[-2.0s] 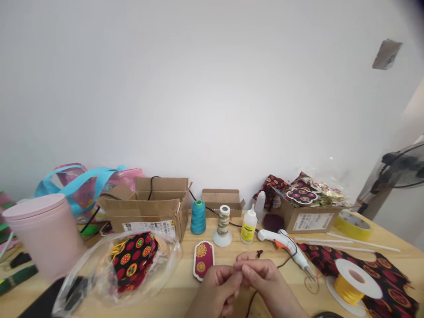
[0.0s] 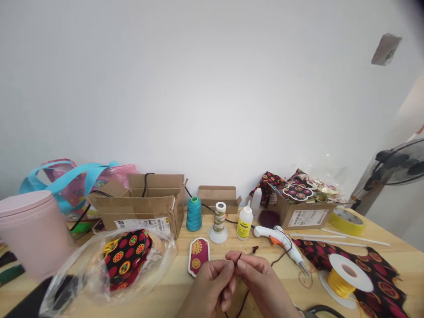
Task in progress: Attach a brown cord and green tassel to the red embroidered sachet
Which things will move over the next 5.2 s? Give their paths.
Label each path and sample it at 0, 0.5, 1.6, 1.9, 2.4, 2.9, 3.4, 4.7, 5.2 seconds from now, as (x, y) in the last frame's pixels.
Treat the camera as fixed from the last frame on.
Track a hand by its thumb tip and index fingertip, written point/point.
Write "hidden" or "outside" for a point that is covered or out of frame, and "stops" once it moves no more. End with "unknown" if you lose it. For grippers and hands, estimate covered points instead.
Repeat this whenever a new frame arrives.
red embroidered sachet: (199, 256) (199, 256) (202, 256) (208, 257) (219, 271) (224, 277) (225, 277) (226, 293) (227, 292)
brown cord: (244, 299) (263, 266) (280, 284) (270, 294) (259, 290) (257, 291) (256, 290) (246, 301) (248, 292)
left hand: (235, 262)/(233, 287) (204, 234)/(206, 231) (208, 264)/(199, 236) (209, 262)/(206, 229) (221, 259)/(218, 228) (224, 262)/(224, 233) (224, 266)/(228, 234) (234, 262)/(233, 271) (234, 267)/(236, 253)
right hand: (238, 263)/(228, 261) (290, 235)/(282, 226) (292, 235)/(287, 232) (263, 255)/(260, 248) (255, 259)/(257, 246) (253, 262)/(257, 248) (251, 263)/(254, 248) (245, 263)/(240, 259) (238, 262)/(237, 271)

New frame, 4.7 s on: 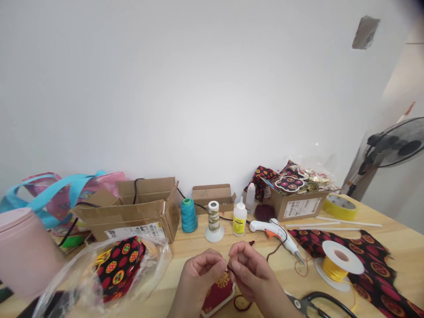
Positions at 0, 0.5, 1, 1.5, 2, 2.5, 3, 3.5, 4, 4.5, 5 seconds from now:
red embroidered sachet: (218, 292) (219, 292) (219, 299) (219, 300) (217, 291) (221, 295) (220, 294) (220, 288) (222, 266) (227, 278) (229, 278)
brown cord: (237, 299) (240, 289) (229, 272) (226, 274) (244, 291) (238, 282) (232, 274) (245, 286) (243, 256) (252, 256) (254, 258)
left hand: (226, 261)/(225, 270) (226, 266)/(228, 251) (229, 275)/(236, 294) (224, 281)/(228, 297) (221, 286)/(220, 262) (225, 277)/(232, 283) (220, 274)/(222, 282) outside/(219, 258) (222, 277)/(216, 236) (225, 272)/(227, 243) (229, 276)/(228, 244)
right hand: (235, 261)/(231, 257) (230, 260)/(230, 269) (229, 273)/(227, 281) (227, 279)/(222, 282) (231, 265)/(230, 272) (230, 273)/(227, 281) (228, 273)/(225, 282) (232, 261)/(230, 269) (248, 259)/(244, 261) (252, 256)/(249, 261) (248, 257)/(245, 261)

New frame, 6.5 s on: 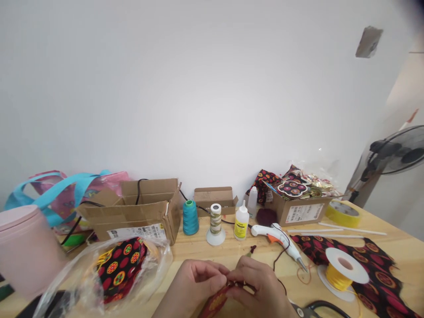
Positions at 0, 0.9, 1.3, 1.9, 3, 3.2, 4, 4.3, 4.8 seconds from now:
red embroidered sachet: (216, 301) (222, 306) (225, 310) (216, 307) stops
left hand: (228, 277)/(229, 284) (229, 272)/(232, 279) outside/(237, 313) (222, 272)/(225, 265) (228, 267)/(230, 248) (218, 257)/(227, 248) (211, 251)/(225, 263) (222, 261)/(224, 255) (217, 266)/(224, 263)
right hand: (227, 292)/(222, 284) (227, 283)/(230, 299) (239, 257)/(236, 272) (264, 238)/(243, 240) (252, 249)/(217, 259) (251, 251)/(213, 258) (251, 249)/(203, 275) (257, 246)/(211, 269) (256, 252)/(209, 274)

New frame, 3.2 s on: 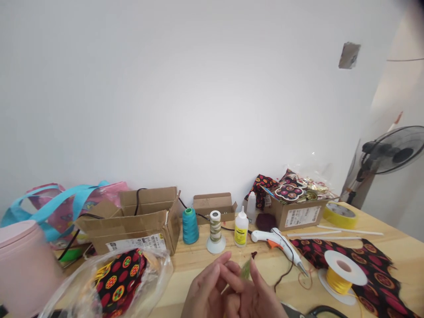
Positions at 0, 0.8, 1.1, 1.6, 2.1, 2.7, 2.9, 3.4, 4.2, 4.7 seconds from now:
left hand: (219, 264)/(228, 255) (212, 259)/(226, 271) (223, 269)/(225, 263) (218, 274)/(226, 271) (220, 274)/(229, 267) (217, 287)/(218, 302) (215, 287)/(216, 304) (217, 275)/(223, 273) (210, 279)/(217, 288) (221, 275)/(227, 288)
right hand: (251, 258)/(214, 267) (251, 255)/(204, 284) (257, 252)/(212, 277) (256, 258)/(210, 283) (258, 251)/(217, 280) (245, 252)/(218, 289) (246, 253)/(218, 292) (253, 248)/(225, 275) (247, 256)/(217, 294) (252, 252)/(227, 283)

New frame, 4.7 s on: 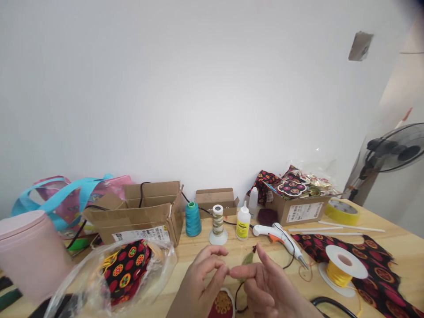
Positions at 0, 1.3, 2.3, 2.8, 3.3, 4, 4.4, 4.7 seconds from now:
red embroidered sachet: (222, 304) (222, 304) (227, 304) (176, 296) (191, 295) (209, 293) (178, 302) (178, 302)
brown cord: (238, 295) hidden (251, 299) (254, 290) (226, 297) (230, 284) (229, 287) (240, 272)
left hand: (224, 266)/(229, 278) (219, 256)/(226, 253) (236, 317)/(235, 295) (210, 296)/(221, 296) (215, 300)/(222, 296) (216, 296)/(228, 291) (237, 297)/(241, 282) (243, 278)/(242, 296)
right hand: (254, 245)/(230, 273) (249, 276)/(218, 256) (248, 268)/(253, 265) (281, 296)/(275, 285) (230, 309)/(227, 286) (245, 277)/(241, 282) (238, 277)/(232, 281) (245, 256)/(241, 259)

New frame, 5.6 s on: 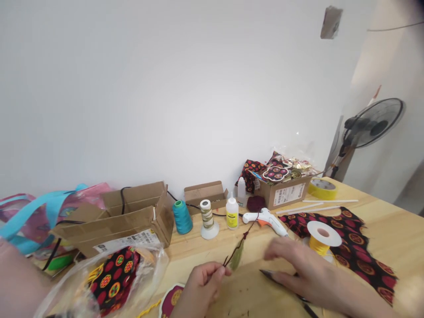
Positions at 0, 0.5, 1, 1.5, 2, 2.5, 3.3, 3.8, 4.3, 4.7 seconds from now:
red embroidered sachet: (172, 301) (172, 301) (172, 301) (172, 301) (172, 301) (172, 301) (172, 301) (187, 302) (206, 304) (165, 308)
brown cord: (232, 254) (226, 254) (221, 254) (215, 258) (220, 260) (202, 294) (221, 253) (224, 257) (217, 274) (212, 262)
large black scissors: (295, 294) (305, 280) (244, 296) (271, 284) (310, 278) stops
left hand: (227, 266)/(230, 275) (223, 264)/(227, 271) (216, 260)/(222, 268) (215, 261)/(221, 270) (222, 264)/(228, 272) (215, 258)/(217, 275) (217, 264)/(222, 271) (224, 263)/(229, 279) (220, 259)/(227, 262) (217, 258)/(223, 265)
right hand: (278, 273)/(266, 260) (302, 305)/(283, 270) (245, 278)/(234, 306) (265, 289)/(263, 287) (267, 278)/(256, 269) (212, 251)/(210, 264) (226, 240)/(226, 251) (223, 243)/(218, 241) (219, 249)/(216, 248) (216, 254)/(215, 260)

